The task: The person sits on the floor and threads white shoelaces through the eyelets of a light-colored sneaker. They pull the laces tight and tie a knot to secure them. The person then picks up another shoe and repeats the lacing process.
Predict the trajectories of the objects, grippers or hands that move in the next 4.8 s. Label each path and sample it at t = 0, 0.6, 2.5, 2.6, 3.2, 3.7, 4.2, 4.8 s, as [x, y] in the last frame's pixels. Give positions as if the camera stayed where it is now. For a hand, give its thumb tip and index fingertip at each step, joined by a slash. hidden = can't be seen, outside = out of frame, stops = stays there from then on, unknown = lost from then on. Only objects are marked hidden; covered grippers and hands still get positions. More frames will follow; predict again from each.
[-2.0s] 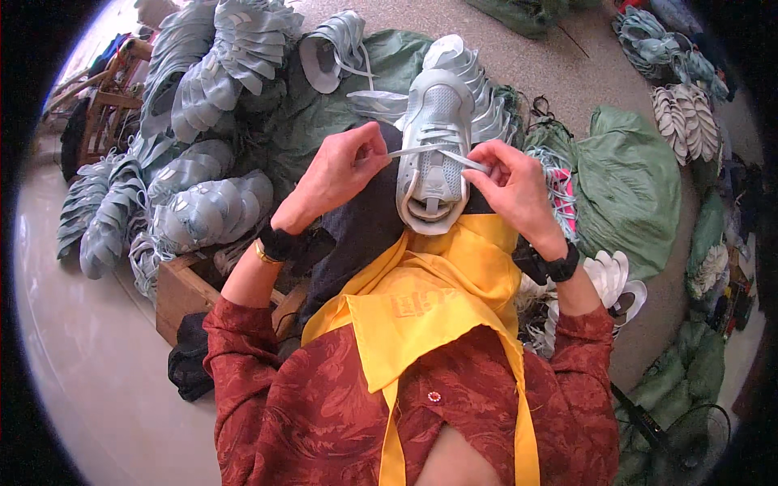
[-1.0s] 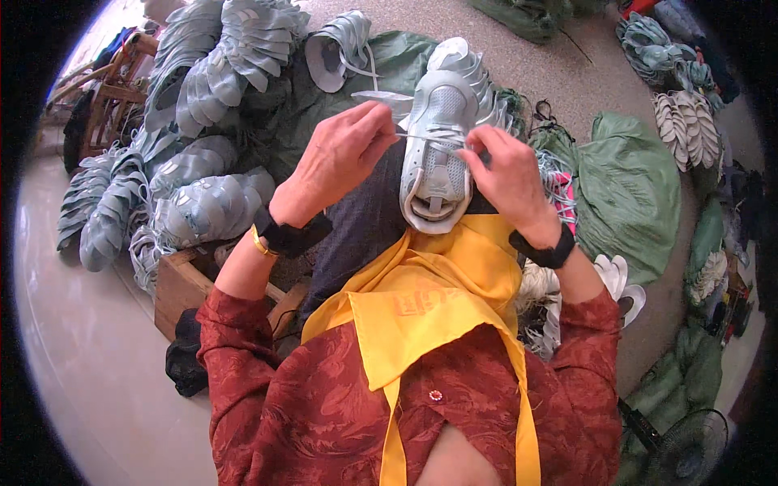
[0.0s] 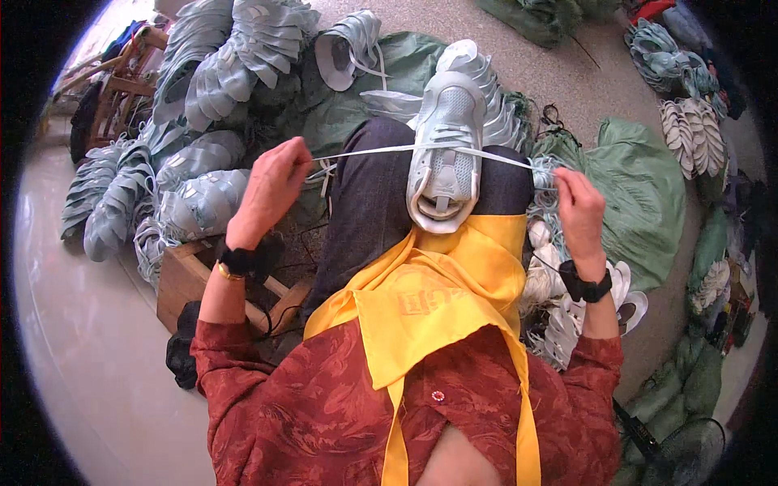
left hand: [305, 166]/[300, 161] [177, 180]/[173, 182] [375, 154]/[368, 160] [378, 158]/[372, 165] [412, 142]/[408, 145] [416, 148]/[410, 145] [415, 148]/[405, 148] [415, 148]/[402, 147]
right hand: [561, 179]/[558, 171] [630, 222]/[627, 216] [491, 168]/[486, 154] [491, 168]/[486, 154] [491, 167]/[484, 158] [493, 165]/[488, 156] [489, 156]/[489, 151] [483, 156]/[489, 151]

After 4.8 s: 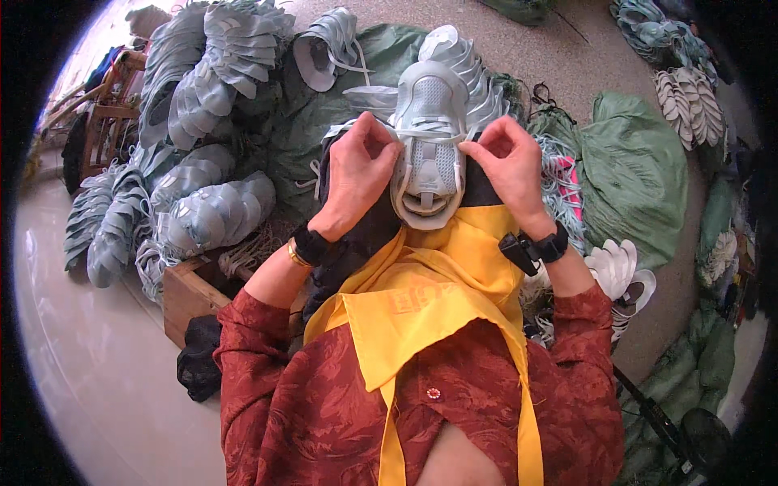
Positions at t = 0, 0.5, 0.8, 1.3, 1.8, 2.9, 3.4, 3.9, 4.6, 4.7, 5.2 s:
pale blue flat shoelace: [430, 131] [430, 130] [429, 130] [427, 127] [413, 122] [427, 133] [433, 136] [465, 134] [422, 143] [423, 142] [428, 149]
pale blue mesh sneaker upper: [430, 146] [430, 145] [430, 144] [427, 141] [424, 121] [440, 171] [448, 170] [446, 147] [427, 146] stops
left hand: [396, 143]/[382, 144] [401, 146]/[392, 145] [408, 157]/[398, 144] [402, 156]/[398, 142] [400, 153]/[396, 141] [423, 150]/[431, 137] [429, 157]/[434, 149] [415, 131]/[415, 143] [261, 132]/[269, 151] [244, 131]/[254, 153] [230, 167]/[234, 189]
right hand: [468, 144]/[474, 138] [466, 155]/[467, 141] [467, 160]/[465, 153] [441, 168]/[441, 164] [416, 148]/[417, 141] [464, 91]/[448, 100] [477, 95]/[465, 101] [571, 103]/[547, 111] [603, 201]/[600, 201] [605, 199]/[602, 199] [611, 204]/[609, 209]

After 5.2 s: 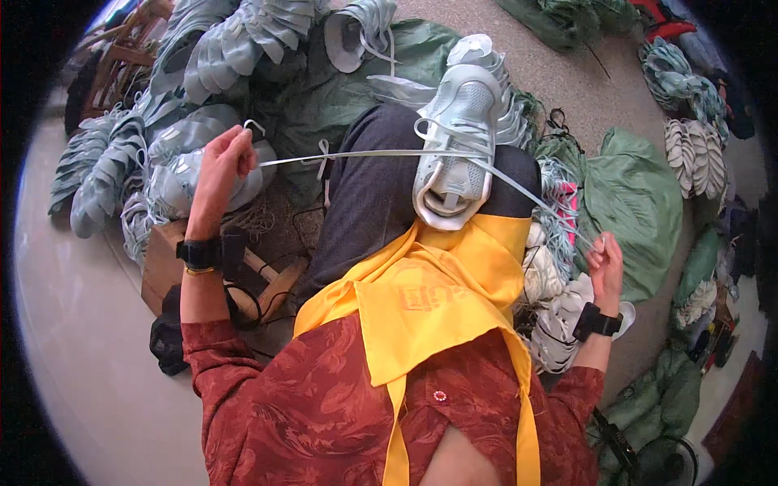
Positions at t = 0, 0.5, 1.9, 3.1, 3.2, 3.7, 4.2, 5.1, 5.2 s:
pale blue flat shoelace: [457, 152] [458, 153] [461, 152] [459, 155] [460, 157] [503, 168] [525, 197] [440, 144] [438, 142]
left hand: [248, 128]/[247, 152] [286, 134]/[276, 149] [437, 147]/[429, 142] [450, 97]/[441, 92] [452, 74]/[444, 65] [491, 169]/[490, 156] [485, 189]/[504, 164] [359, 104]/[340, 110] [369, 111]/[360, 107]
right hand: [610, 237]/[607, 241] [597, 247]/[591, 248] [495, 162]/[501, 164] [513, 219]/[510, 219] [515, 227]/[512, 227] [551, 221]/[549, 220] [637, 309]/[638, 301] [505, 213]/[505, 214] [489, 203]/[489, 204]

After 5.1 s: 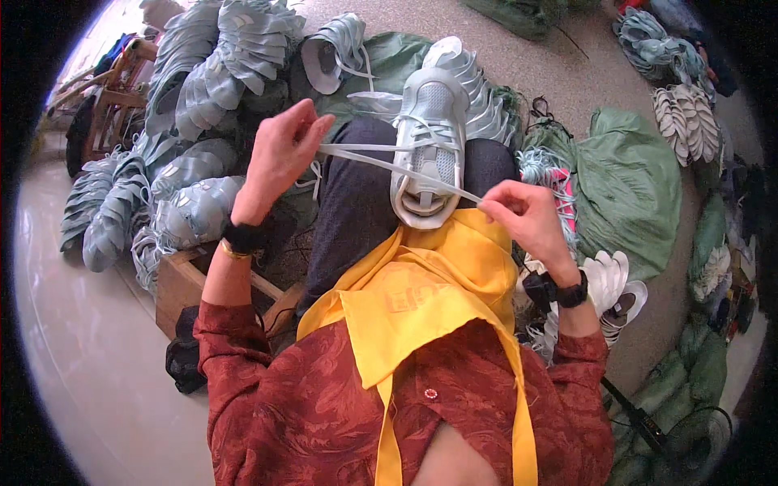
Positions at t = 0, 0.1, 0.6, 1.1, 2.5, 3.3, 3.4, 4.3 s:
pale blue flat shoelace: [407, 147] [404, 146] [403, 144] [412, 142] [426, 134] stops
left hand: [327, 123]/[312, 131] [337, 127]/[327, 125] [411, 178]/[406, 174] [412, 163]/[405, 160] [425, 159]/[419, 157] [425, 158]/[421, 156] [425, 158]/[420, 156] [428, 151]/[425, 150]
right hand: [484, 204]/[484, 205] [464, 197]/[466, 197] [445, 201]/[445, 186] [440, 204]/[431, 196] [444, 198]/[440, 193] [444, 199]/[442, 191] [443, 199]/[442, 191] [454, 156]/[457, 152]

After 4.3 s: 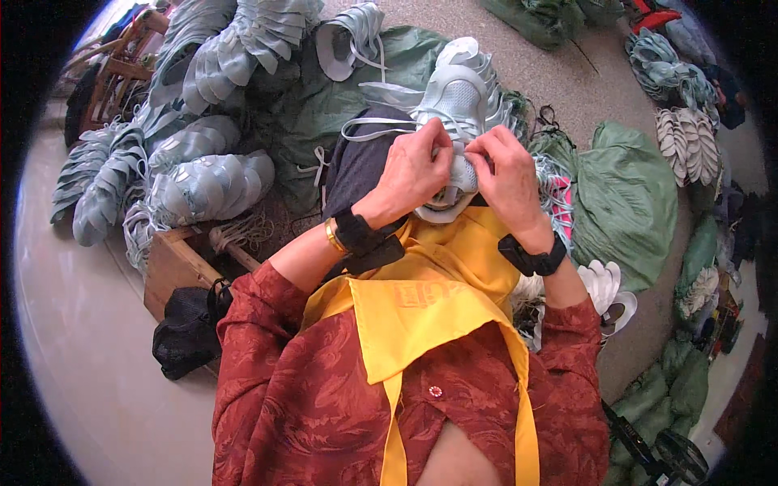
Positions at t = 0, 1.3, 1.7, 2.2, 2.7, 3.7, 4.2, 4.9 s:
pale blue flat shoelace: [452, 130] [466, 152] [464, 151] [464, 145] [459, 143] [457, 144] [456, 141] [454, 138]
left hand: [447, 147]/[444, 145] [444, 127]/[449, 112] [436, 139]/[445, 131] [441, 147]/[442, 138] [425, 138]/[425, 135] [447, 166]/[442, 156] [437, 158]/[435, 148] [438, 154]/[438, 144]
right hand: [473, 154]/[476, 150] [649, 241]/[646, 233] [606, 214]/[601, 210] [497, 143]/[482, 135] [572, 159]/[563, 188] [468, 167]/[471, 163] [476, 159]/[481, 160] [469, 153]/[473, 153]

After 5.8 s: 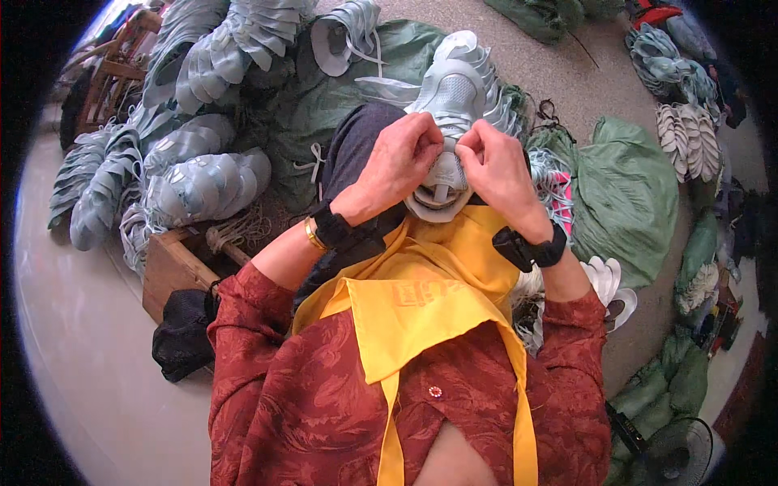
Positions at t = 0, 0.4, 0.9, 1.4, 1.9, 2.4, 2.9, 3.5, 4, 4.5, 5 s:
left hand: [438, 146]/[435, 139] [395, 140]/[391, 140] [210, 163]/[206, 163] [347, 149]/[345, 131] [385, 152]/[379, 147] [324, 160]/[319, 155] [233, 155]/[226, 156] [178, 151]/[172, 153] [176, 142]/[173, 140] [217, 31]/[217, 27] [400, 157]/[394, 159]
right hand: [460, 146]/[466, 140] [489, 152]/[496, 145] [481, 155]/[483, 142] [496, 164]/[494, 157] [506, 165]/[508, 162] [558, 183]/[556, 175] [605, 211]/[603, 204] [614, 220]/[613, 214] [587, 214]/[586, 217] [636, 141]/[630, 134] [489, 157]/[486, 156]

